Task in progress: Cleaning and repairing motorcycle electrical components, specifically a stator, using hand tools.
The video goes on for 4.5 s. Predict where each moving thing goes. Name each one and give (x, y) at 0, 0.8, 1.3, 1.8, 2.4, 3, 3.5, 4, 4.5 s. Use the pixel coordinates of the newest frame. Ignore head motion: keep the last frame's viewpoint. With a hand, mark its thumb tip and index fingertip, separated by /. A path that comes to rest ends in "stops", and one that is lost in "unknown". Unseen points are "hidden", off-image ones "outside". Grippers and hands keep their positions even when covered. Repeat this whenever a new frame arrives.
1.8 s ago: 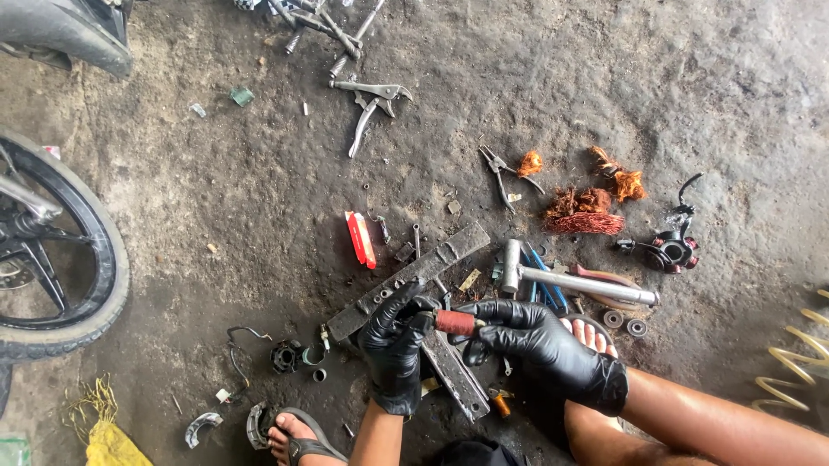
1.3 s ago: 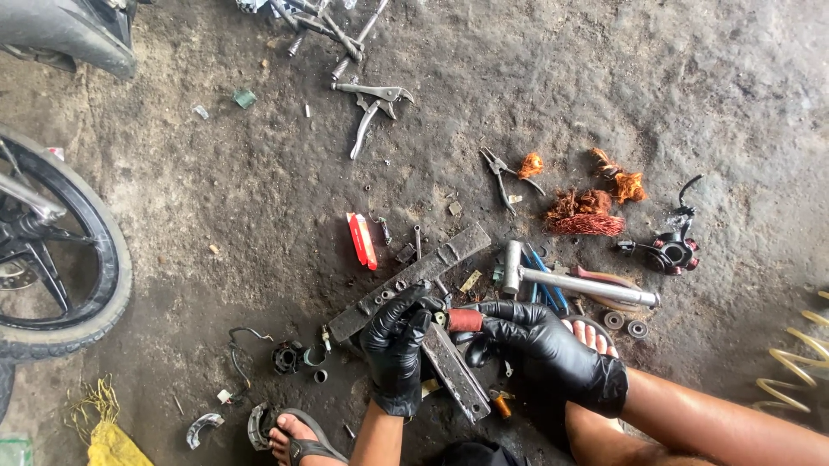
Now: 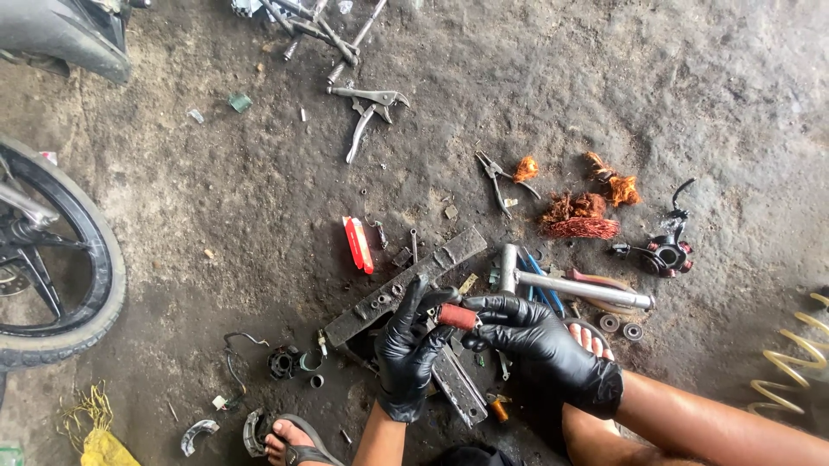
red-brown wrapped coil: (456, 317) (460, 319) (456, 325) (458, 331) (459, 333) (465, 338) stops
left hand: (449, 328)/(418, 279) (434, 326)/(418, 285) (432, 323)/(420, 280) (436, 326)/(425, 282) (440, 328)/(427, 284) (448, 338)/(453, 310) (447, 333)/(449, 312) (451, 331)/(447, 308) (450, 325)/(450, 307)
right hand: (480, 333)/(462, 307) (481, 336)/(465, 310) (480, 345)/(468, 321) (482, 345)/(468, 329) (482, 344)/(467, 329) (483, 346)/(466, 333) (484, 347)/(469, 335) (487, 342)/(476, 333) (487, 336)/(477, 332)

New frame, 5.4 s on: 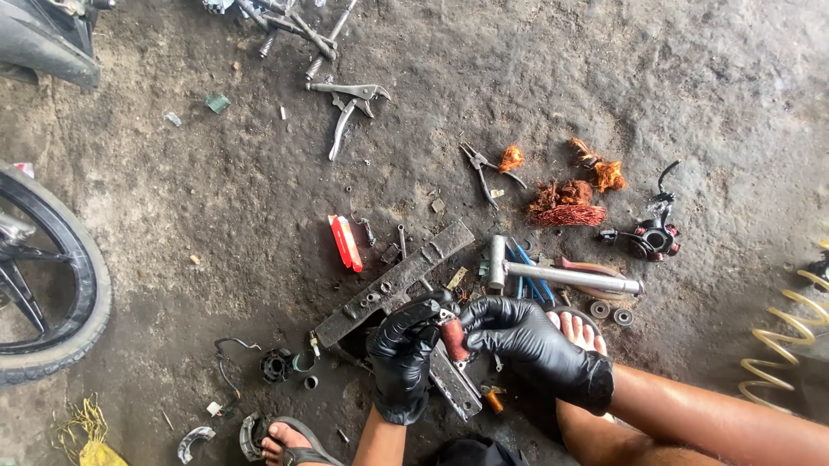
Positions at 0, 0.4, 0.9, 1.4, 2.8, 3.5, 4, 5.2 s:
red-brown wrapped coil: (453, 339) (453, 342) (452, 342) (458, 338) (464, 307) (731, 243) (710, 264) (710, 264)
orange copper coil: hidden hidden hidden hidden hidden (479, 320) (476, 320) (461, 306)
left hand: (434, 331)/(431, 306) (433, 332)/(427, 303) (435, 338)/(431, 304) (464, 348)/(425, 288) (463, 321)/(439, 266) (480, 324)/(461, 334) (488, 326)/(470, 320) (452, 322)/(408, 275)
right hand: (471, 342)/(463, 331) (468, 348)/(462, 338) (464, 346)/(455, 343) (471, 338)/(453, 345) (471, 324)/(462, 312) (721, 243)/(737, 248) (732, 239)/(750, 239) (485, 319)/(473, 294)

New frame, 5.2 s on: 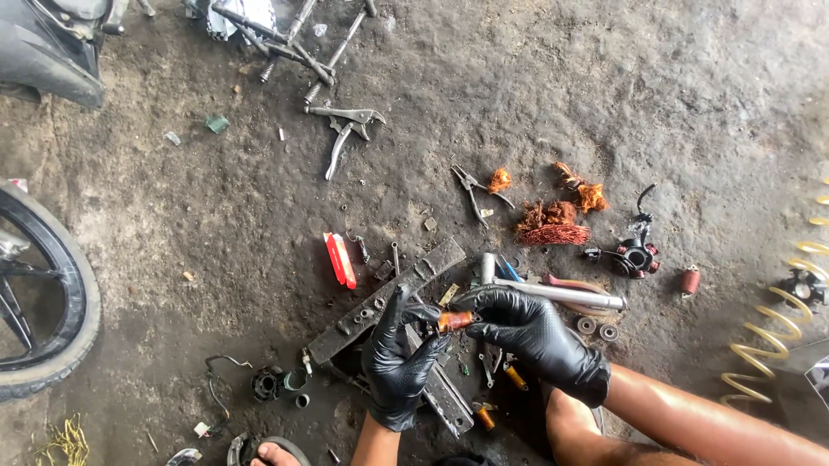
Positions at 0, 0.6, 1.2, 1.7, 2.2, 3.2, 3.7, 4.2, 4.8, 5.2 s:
orange copper coil: (453, 320) (453, 314) (375, 287) (396, 292) stops
steel hammer: (544, 291) (544, 291) (544, 291) (534, 290) (535, 292) (532, 290) (539, 290) (539, 300) (507, 318) (498, 317)
left hand: (444, 335)/(402, 289) (443, 332)/(410, 284) (378, 295)/(366, 284) (400, 299)/(386, 287) (406, 307)/(377, 275) (350, 339)/(348, 332) (373, 372)/(372, 369) (369, 322)/(365, 316) (389, 294)/(387, 285) (391, 293)/(391, 285)
right hand: (476, 332)/(464, 308) (475, 328)/(463, 294) (469, 295)/(458, 274) (494, 308)/(488, 299) (506, 302)/(500, 296) (539, 303)/(531, 285) (537, 298)/(543, 290) (540, 322)/(541, 307) (519, 347)/(516, 321) (511, 346)/(510, 331)

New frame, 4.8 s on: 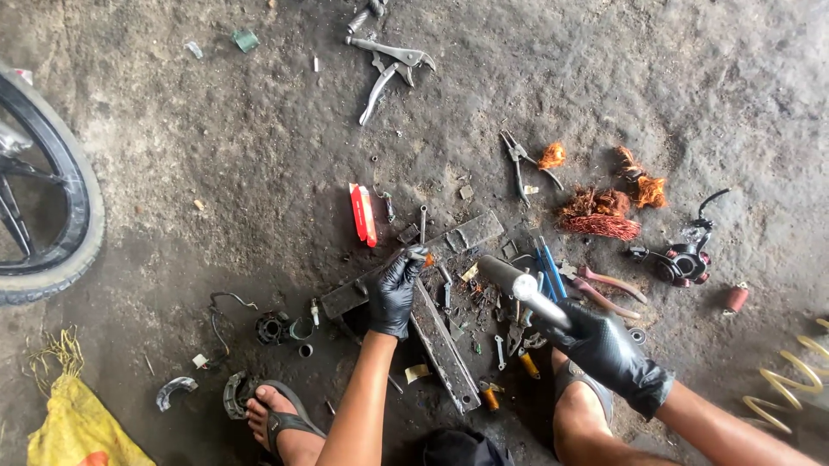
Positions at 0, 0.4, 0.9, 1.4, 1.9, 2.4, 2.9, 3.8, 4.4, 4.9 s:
steel hammer: (544, 306) (535, 304) (512, 297) (466, 281) (466, 282) (462, 284) (457, 289) (477, 286) (461, 288) (459, 297)
right hand: (549, 337)/(549, 310) (543, 335)/(542, 319) (523, 327)/(521, 304) (475, 305)/(486, 298) (475, 308)/(487, 295) (471, 309)/(488, 303) (471, 315)/(485, 308) (483, 312)/(490, 298) (478, 317)/(487, 306) (471, 321)/(481, 305)

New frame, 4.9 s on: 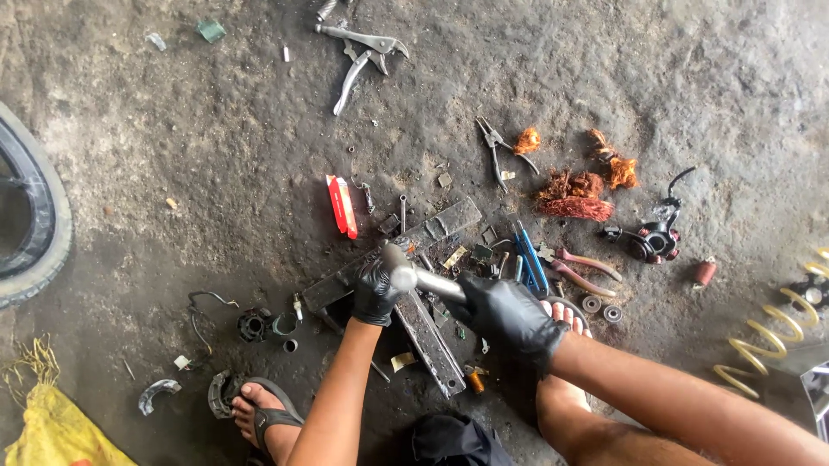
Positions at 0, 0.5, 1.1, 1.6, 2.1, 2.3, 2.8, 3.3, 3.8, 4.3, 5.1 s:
steel hammer: (439, 286) (449, 271) (437, 279) (425, 281) (423, 270) (419, 267) (428, 265) (420, 271) (420, 272) (469, 253) (537, 280)
left hand: (409, 266)/(402, 255) (392, 256)/(390, 248) (392, 262)/(390, 249) (396, 264)/(398, 257) (386, 262)/(391, 253) (383, 263)/(385, 253) (391, 257)/(390, 250) (381, 265)/(389, 251) (387, 263)/(390, 255) (383, 254)/(385, 245) (405, 256)/(404, 245)
right hand: (452, 310)/(462, 293) (456, 298)/(465, 291) (449, 307)/(462, 296) (439, 306)/(447, 294) (435, 298)/(447, 287) (428, 291)/(438, 279) (436, 292)/(454, 284) (432, 295)/(445, 283) (433, 295)/(441, 280) (477, 276)/(481, 271) (513, 289)/(528, 272)

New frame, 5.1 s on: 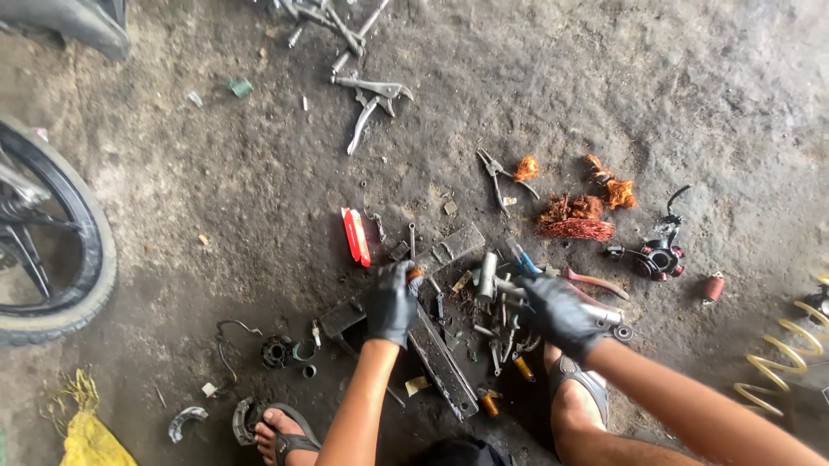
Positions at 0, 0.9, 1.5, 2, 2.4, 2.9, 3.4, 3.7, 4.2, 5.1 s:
orange copper coil: (413, 276) (329, 338) (310, 342) (301, 353) (299, 355) (290, 361) (282, 367) (273, 381) (275, 392) (266, 376)
steel hammer: (538, 296) outside stops
left hand: (411, 278)/(410, 266) (337, 374)/(322, 339) (300, 370)/(300, 329) (298, 400)/(289, 364) (288, 388)/(290, 352) (270, 368)/(294, 336) (272, 411)/(255, 367) (266, 398)/(257, 369) (248, 407)/(253, 389) (255, 394)/(259, 379)
right hand: (517, 306)/(531, 289) (341, 352)/(320, 336) (333, 344)/(320, 322) (329, 352)/(318, 336) (325, 352)/(312, 337) (325, 351)/(311, 343) (308, 386)/(292, 341) (275, 420)/(267, 352) (278, 415)/(270, 379) (288, 406)/(274, 379)

